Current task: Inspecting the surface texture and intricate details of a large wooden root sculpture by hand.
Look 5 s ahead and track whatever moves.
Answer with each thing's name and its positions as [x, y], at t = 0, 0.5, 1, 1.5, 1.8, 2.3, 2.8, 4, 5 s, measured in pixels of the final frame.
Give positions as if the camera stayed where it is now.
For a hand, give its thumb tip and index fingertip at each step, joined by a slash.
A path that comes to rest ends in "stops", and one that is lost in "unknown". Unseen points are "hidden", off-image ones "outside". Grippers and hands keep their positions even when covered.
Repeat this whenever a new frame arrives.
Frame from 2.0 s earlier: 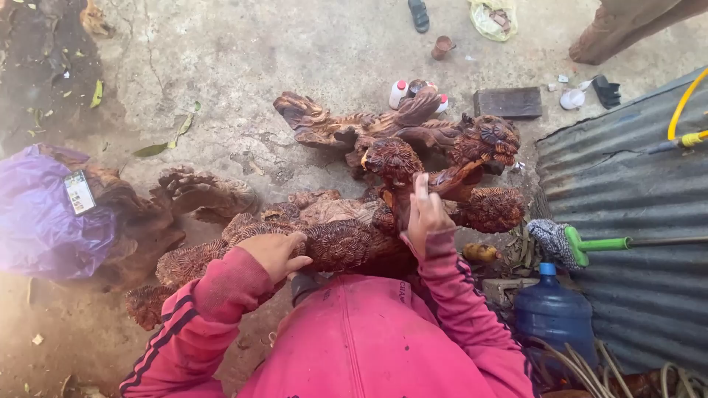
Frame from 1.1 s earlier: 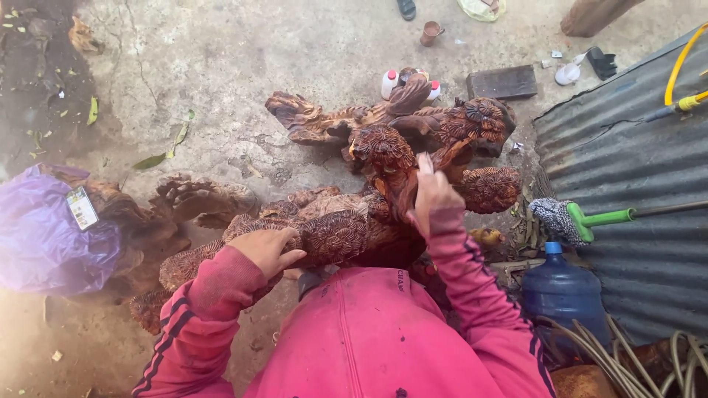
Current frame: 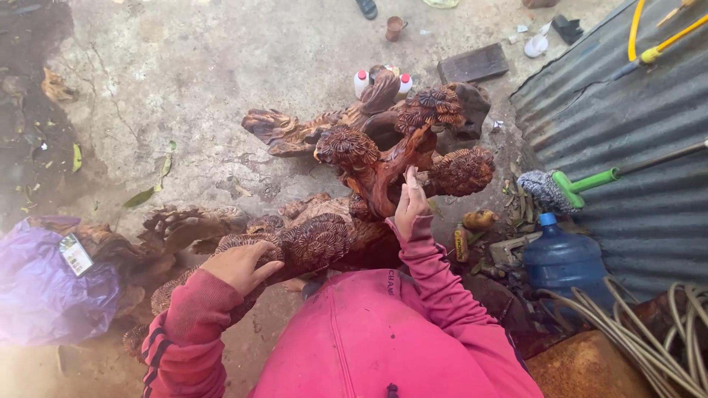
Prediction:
right hand: [405, 183]/[409, 166] [416, 173]/[432, 155] [387, 186]/[407, 164] [394, 183]/[400, 165] [384, 205]/[379, 182] [379, 209]/[365, 192] [409, 222]/[403, 204] [402, 223]/[402, 204] [399, 202]/[393, 186]

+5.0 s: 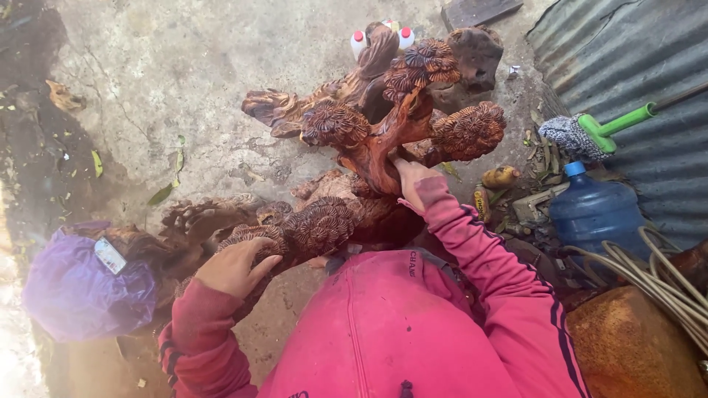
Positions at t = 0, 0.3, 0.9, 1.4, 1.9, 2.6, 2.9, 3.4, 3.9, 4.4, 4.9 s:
right hand: [399, 175]/[392, 158] [399, 181]/[397, 163] [398, 201]/[390, 179] [418, 160]/[422, 178] [396, 215]/[415, 169] [407, 200]/[417, 170] [406, 201]/[419, 176] [384, 195]/[381, 172] [409, 190]/[407, 172] [414, 186]/[409, 172] [413, 187]/[409, 166]

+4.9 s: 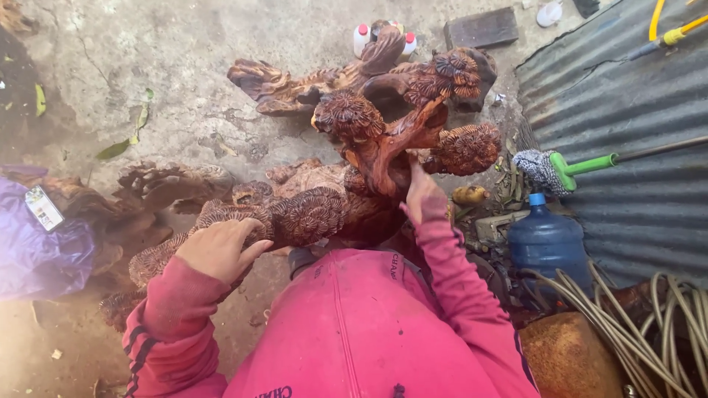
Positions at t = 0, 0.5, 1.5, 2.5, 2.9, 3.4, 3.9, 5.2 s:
left hand: [265, 245]/[258, 228] [267, 246]/[261, 230] [273, 247]/[264, 231] [278, 247]/[266, 234] [278, 250]/[264, 234] [277, 248]/[264, 232] [272, 247]/[262, 233] [270, 238]/[260, 227]
right hand: [410, 193]/[407, 172] [393, 164]/[403, 152] [402, 196]/[405, 177] [371, 198]/[385, 203] [372, 196]/[386, 203] [387, 207]/[403, 206] [388, 204]/[404, 205] [396, 206]/[411, 206]

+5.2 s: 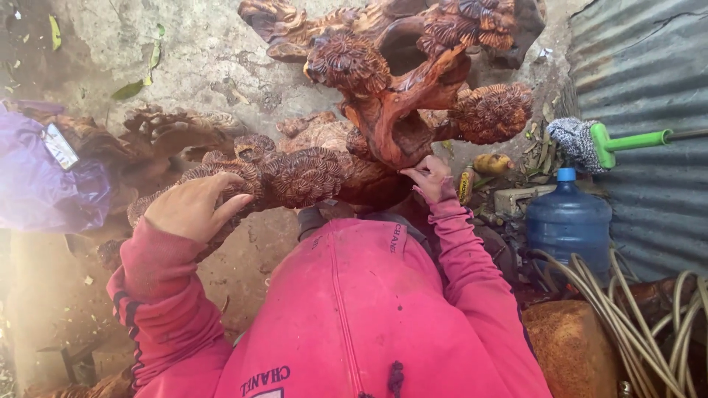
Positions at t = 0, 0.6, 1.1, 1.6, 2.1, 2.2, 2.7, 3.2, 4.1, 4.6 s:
left hand: [249, 195]/[241, 182] [245, 195]/[236, 188] [245, 192]/[240, 177] [248, 196]/[240, 182] [254, 228]/[248, 200] [252, 233]/[248, 204] [253, 246]/[243, 217] [247, 252]/[238, 221] [243, 250]/[237, 220] [242, 250]/[237, 218]
right hand: [399, 169]/[416, 170] [406, 144]/[423, 156] [379, 129]/[404, 140] [372, 102]/[382, 117] [360, 108]/[367, 107] [359, 124]/[363, 105] [332, 136]/[350, 103] [351, 139]/[377, 92] [356, 150]/[344, 108] [369, 183]/[354, 130]

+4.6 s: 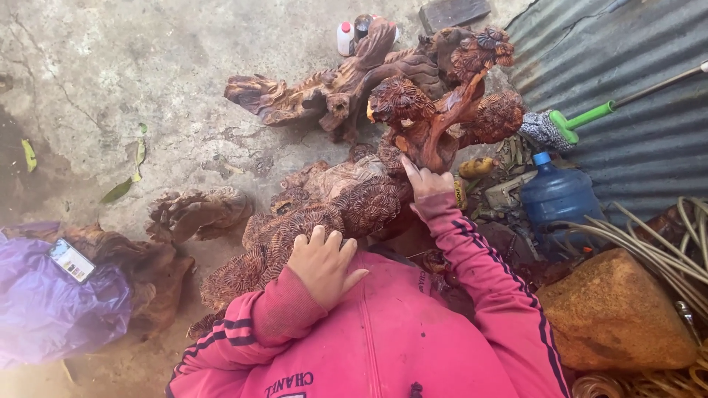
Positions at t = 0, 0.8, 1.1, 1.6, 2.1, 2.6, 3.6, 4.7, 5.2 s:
left hand: [362, 276]/[348, 250] [364, 270]/[344, 247] [362, 269]/[344, 244] [356, 267]/[344, 241] [354, 257]/[344, 236] [352, 250]/[341, 230] [342, 244]/[338, 229] [348, 242]/[339, 227] [351, 241]/[341, 229]
right hand: [419, 201]/[404, 158] [430, 140]/[451, 86] [456, 106]/[447, 83] [477, 103]/[471, 93] [458, 128]/[470, 92] [469, 103]/[469, 123] [466, 127]/[475, 103] [441, 137]/[429, 129] [465, 134]/[475, 140]

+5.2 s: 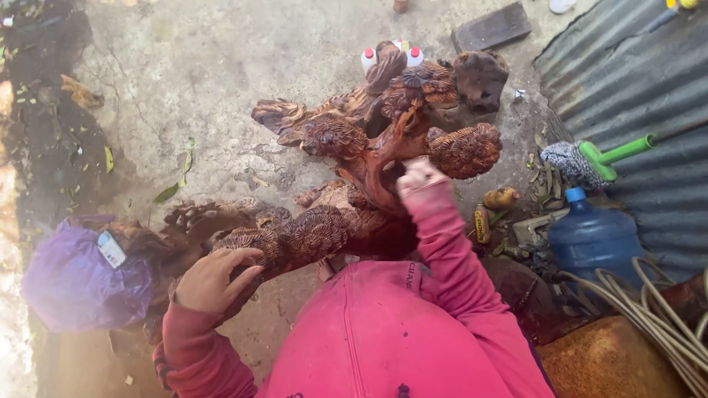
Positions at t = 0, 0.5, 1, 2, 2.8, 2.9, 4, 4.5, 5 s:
right hand: [420, 167]/[431, 173] [461, 184]/[423, 153] [408, 216]/[402, 176] [405, 182]/[395, 163] [397, 174]/[405, 166] [405, 198]/[404, 179] [399, 202]/[399, 177] [403, 182]/[394, 167] [397, 196]/[389, 177]

